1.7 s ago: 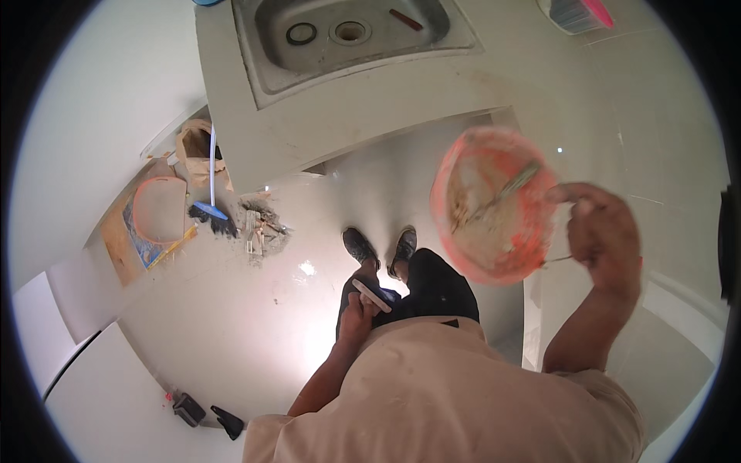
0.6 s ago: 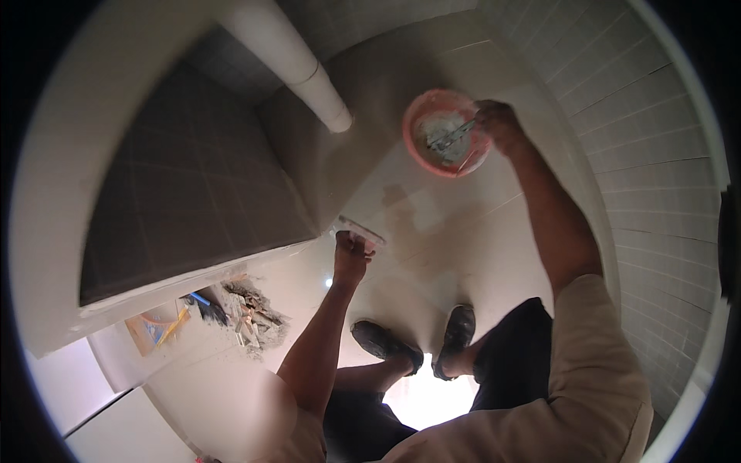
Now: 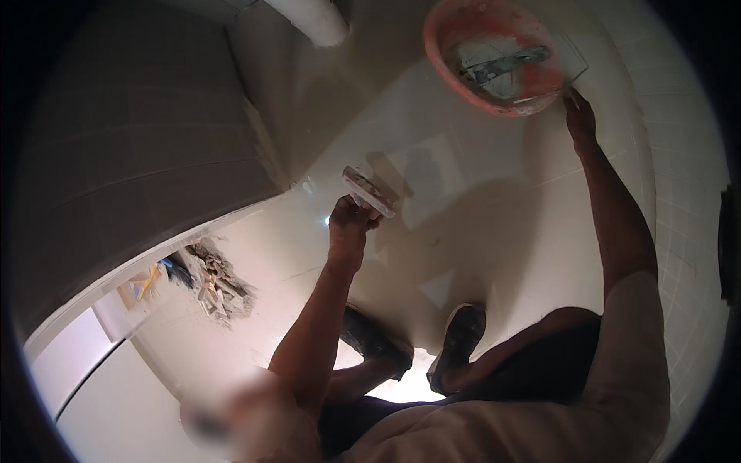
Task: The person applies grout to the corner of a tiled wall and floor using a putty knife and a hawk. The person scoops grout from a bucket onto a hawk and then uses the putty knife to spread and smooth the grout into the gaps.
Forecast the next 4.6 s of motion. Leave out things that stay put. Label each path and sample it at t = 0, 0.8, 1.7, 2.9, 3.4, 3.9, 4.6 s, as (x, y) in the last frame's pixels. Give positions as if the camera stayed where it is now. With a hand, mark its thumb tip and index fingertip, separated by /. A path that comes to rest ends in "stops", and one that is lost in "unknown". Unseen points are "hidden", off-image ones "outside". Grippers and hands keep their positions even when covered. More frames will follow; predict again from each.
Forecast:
salmon-pink plastic grout bucket: (494, 56) (431, 46) (431, 46) (431, 46) (373, 19) (369, 11) (369, 11)
pink rectangular grout float (hawk): (369, 192) (283, 134) (244, 189) (272, 243) (289, 226) (288, 213) (240, 113)
putty knife with green handle: (505, 65) hidden hidden (397, 9) stops
left hand: (371, 200)/(369, 197) (282, 147)/(276, 141) (246, 202)/(240, 197) (281, 266)/(279, 252) (308, 251)/(299, 234) (311, 237)/(307, 214) (257, 421)/(258, 415)
right hand: (561, 94)/(567, 87) (539, 108)/(567, 91) (494, 97)/(521, 77) (494, 99)/(519, 80) (423, 56)/(417, 48) (283, 189)/(273, 195) (235, 107)/(231, 110)

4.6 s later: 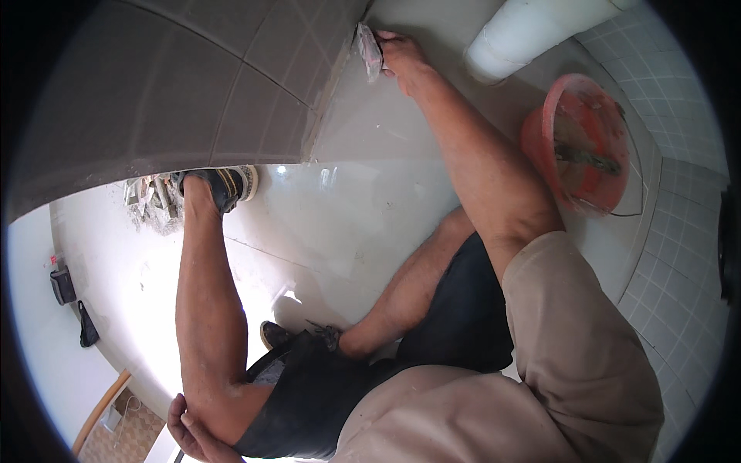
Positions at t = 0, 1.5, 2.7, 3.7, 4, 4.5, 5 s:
pink rectangular grout float (hawk): (369, 52) (368, 66) (356, 107) (331, 169) (378, 85) (368, 67) (353, 112)
left hand: (181, 413)/(177, 399) (181, 405)/(191, 394) (180, 405)/(192, 396) stops
right hand: (373, 43)/(363, 39) (369, 64)/(358, 56) (360, 94)/(344, 85) (335, 157)/(321, 149) (379, 75)/(367, 66) (377, 53)/(365, 46) (363, 96)/(349, 89)

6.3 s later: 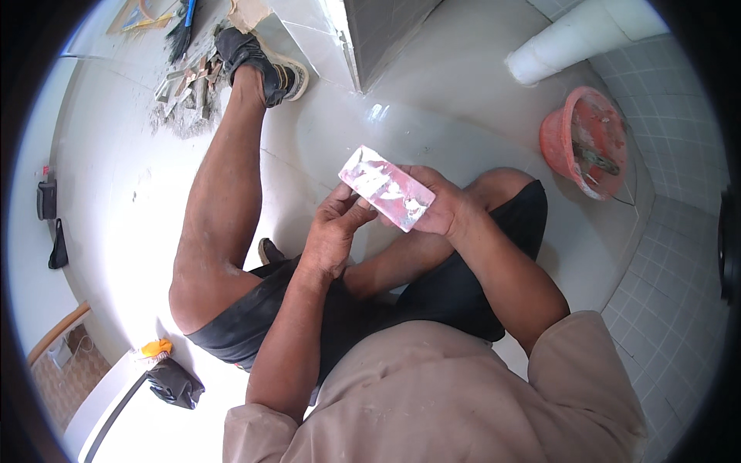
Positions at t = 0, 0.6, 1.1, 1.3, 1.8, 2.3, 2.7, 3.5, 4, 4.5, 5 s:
pink rectangular grout float (hawk): (386, 189) (378, 199) (375, 205) (376, 209) (363, 192) stops
left hand: (368, 195)/(372, 175) (369, 206)/(369, 179) (368, 207)/(368, 194) (370, 209)/(369, 197) (350, 195)/(349, 187) stops
right hand: (395, 164)/(370, 169) (398, 172)/(389, 168) (375, 186)/(370, 173) (376, 185)/(374, 177) (413, 77)/(406, 70) (403, 87)/(395, 75) (401, 86)/(392, 75) (388, 103)/(381, 89) (400, 86)/(395, 72) (391, 105)/(382, 91) (407, 83)/(397, 68)

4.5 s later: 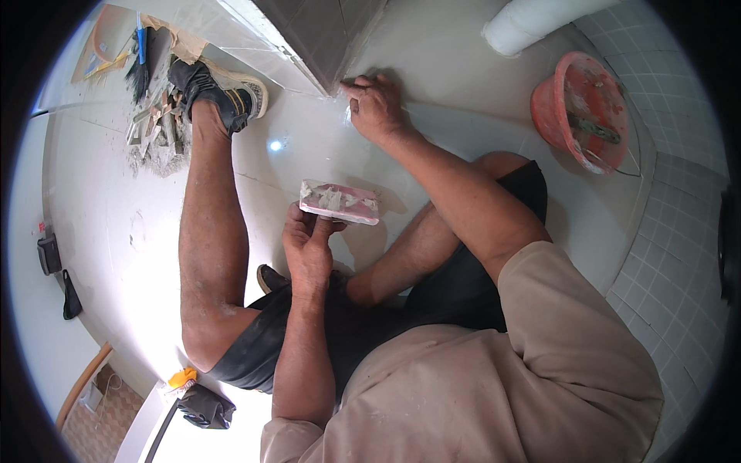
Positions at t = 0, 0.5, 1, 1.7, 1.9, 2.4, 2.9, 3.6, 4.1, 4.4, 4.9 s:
pink rectangular grout float (hawk): (339, 203) (338, 205) (337, 203) (336, 203) (340, 203) (338, 206) (338, 206) (340, 204) (343, 195) (373, 217) (412, 205)
putty knife with green handle: (595, 128) (595, 128) (595, 128) (595, 128) (595, 128) (595, 128) (595, 128) (595, 128) (595, 128) (595, 128) (574, 125)
left hand: (327, 207)/(325, 198) (329, 210)/(324, 200) (328, 207)/(325, 198) (324, 209)/(321, 198) (327, 209)/(323, 198) (327, 212)/(324, 202) (328, 211)/(324, 200) (330, 208)/(327, 196) (334, 205)/(327, 185) (364, 230)/(356, 190) (401, 218)/(401, 188)
right hand: (356, 100)/(344, 86) (369, 73)/(356, 59) (359, 102)/(346, 87) (364, 75)/(357, 63) (388, 40)/(383, 27) (388, 30)/(378, 18) (376, 41)/(366, 32) (348, 65)/(340, 60) (364, 85)/(362, 87) (433, 181)/(426, 185) (582, 136)/(578, 126)

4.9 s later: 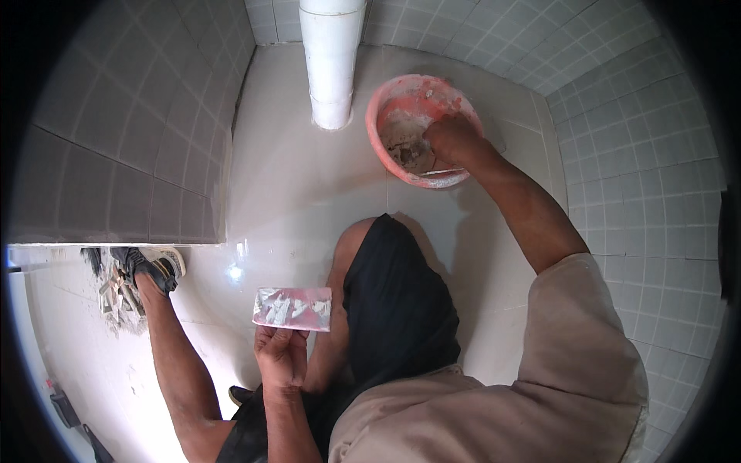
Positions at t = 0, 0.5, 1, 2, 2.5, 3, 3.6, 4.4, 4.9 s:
salmon-pink plastic grout bucket: (424, 131) (424, 131) (415, 140) (410, 137) (403, 138) (410, 137) (406, 138) (408, 132) (408, 132)
pink rectangular grout float (hawk): (292, 308) (396, 235) (417, 218) (415, 214) (409, 213) (410, 211) (407, 211) (378, 213) (335, 223)
putty knife with green handle: (424, 145) (411, 129) (404, 133) (399, 160) (397, 155) (399, 150) (395, 138) (427, 151) (347, 197)
left hand: (284, 322)/(280, 298) (380, 241)/(373, 203) (405, 233)/(399, 185) (400, 222)/(394, 185) (400, 222)/(390, 189) (399, 220)/(384, 183) (395, 220)/(382, 184) (359, 214)/(359, 194) (321, 236)/(327, 197)
right hand: (439, 148)/(432, 141) (427, 131)/(427, 125) (424, 133)/(421, 131) (418, 155)/(416, 153) (416, 154)/(408, 153) (415, 152)/(397, 144) (408, 140)/(407, 139) (450, 188)/(440, 158) (393, 222)/(367, 198)

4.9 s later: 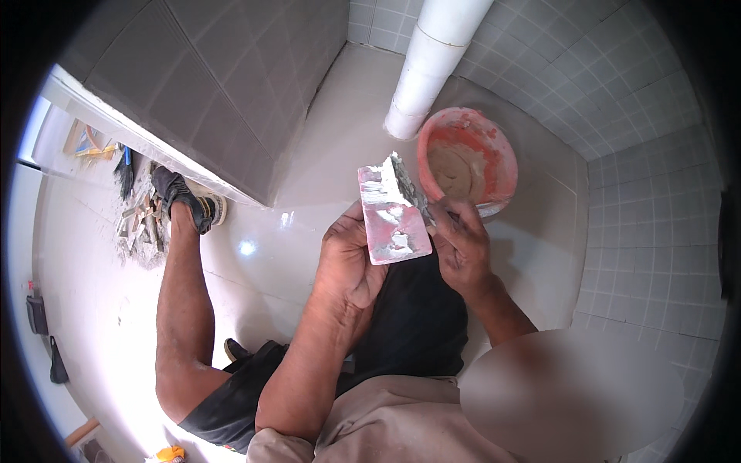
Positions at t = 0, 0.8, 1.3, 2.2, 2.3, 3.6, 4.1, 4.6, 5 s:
pink rectangular grout float (hawk): (394, 214) (347, 230) (310, 238) (304, 237) (305, 237) (302, 241) stops
putty knife with green handle: (415, 194) (398, 231) (380, 232) (323, 240) (323, 240) (311, 102) (309, 93) (322, 91) (321, 103)
left hand: (380, 221)/(392, 191) (323, 228)/(343, 206) (296, 243)/(299, 213) (287, 236)/(290, 216) (288, 236)/(291, 217) (287, 241)/(294, 225) stops
right hand: (438, 230)/(427, 201) (420, 254)/(403, 229) (427, 262)/(407, 231) (375, 253)/(354, 240) (376, 254)/(353, 240) (324, 86)/(325, 80) (322, 82)/(326, 76) (337, 86)/(334, 79) (337, 97)/(333, 93)

